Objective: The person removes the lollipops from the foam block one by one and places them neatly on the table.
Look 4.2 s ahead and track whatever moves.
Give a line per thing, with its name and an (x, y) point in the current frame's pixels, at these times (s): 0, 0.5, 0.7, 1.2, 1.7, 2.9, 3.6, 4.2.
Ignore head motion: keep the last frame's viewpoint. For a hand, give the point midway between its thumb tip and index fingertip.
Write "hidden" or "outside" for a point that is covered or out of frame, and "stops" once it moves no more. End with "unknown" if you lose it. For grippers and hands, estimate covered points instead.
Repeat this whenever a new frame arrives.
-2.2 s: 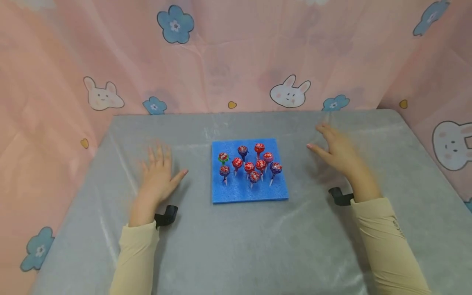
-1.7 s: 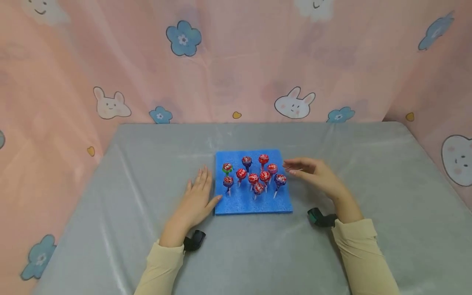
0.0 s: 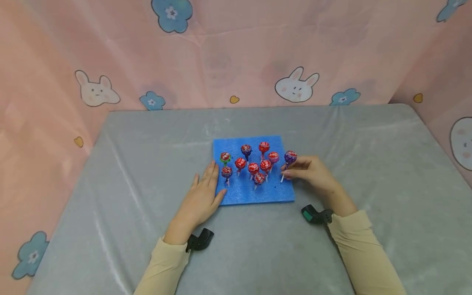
purple lollipop: (290, 159) (297, 145) (300, 146) (294, 149) stops
right hand: (290, 171) (299, 159) (301, 158) (301, 158) (303, 160) (279, 166) stops

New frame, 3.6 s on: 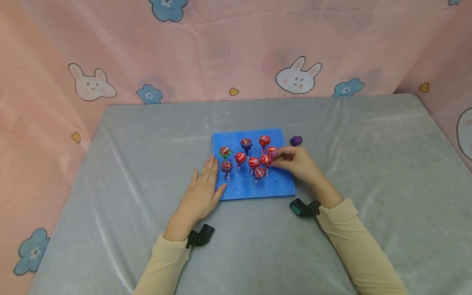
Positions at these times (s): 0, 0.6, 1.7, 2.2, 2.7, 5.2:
pink lollipop: (272, 152) (273, 151) (314, 133) (308, 144) stops
right hand: (278, 162) (278, 161) (316, 143) (315, 153) (312, 156) (272, 168)

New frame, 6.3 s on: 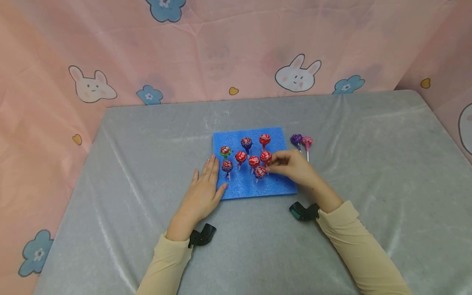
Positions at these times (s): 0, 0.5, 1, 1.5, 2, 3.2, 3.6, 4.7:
red lollipop: (265, 157) (271, 149) (274, 147) (299, 136) (306, 136) (317, 145) stops
right hand: (274, 169) (277, 162) (281, 159) (299, 148) (308, 147) (320, 156) stops

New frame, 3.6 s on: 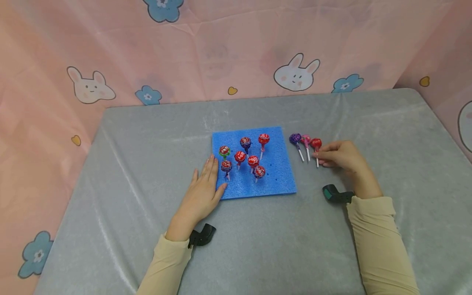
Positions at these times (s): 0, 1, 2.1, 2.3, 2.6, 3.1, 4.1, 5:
right hand: (319, 155) (322, 154) (312, 146) (306, 147) (298, 148) (283, 155) (267, 169) (267, 168)

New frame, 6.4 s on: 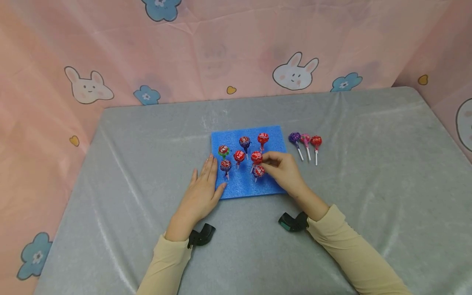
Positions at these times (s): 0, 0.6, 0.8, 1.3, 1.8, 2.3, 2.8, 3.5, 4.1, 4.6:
red lollipop: (257, 157) (260, 155) (261, 154) (271, 146) (287, 137) (303, 132) (305, 134) (317, 134) (327, 139) (327, 143)
right hand: (266, 163) (267, 162) (267, 161) (275, 154) (290, 144) (304, 138) (307, 141) (319, 142) (331, 147) (331, 150)

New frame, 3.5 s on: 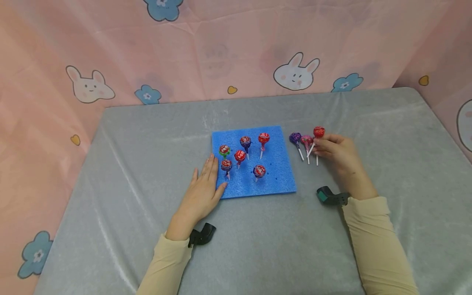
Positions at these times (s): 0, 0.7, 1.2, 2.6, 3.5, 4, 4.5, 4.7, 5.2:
red lollipop: (318, 134) (328, 139) (328, 143) stops
right hand: (319, 142) (331, 147) (331, 150) (326, 142) (296, 151) (281, 161) (270, 169) (268, 170) (264, 176)

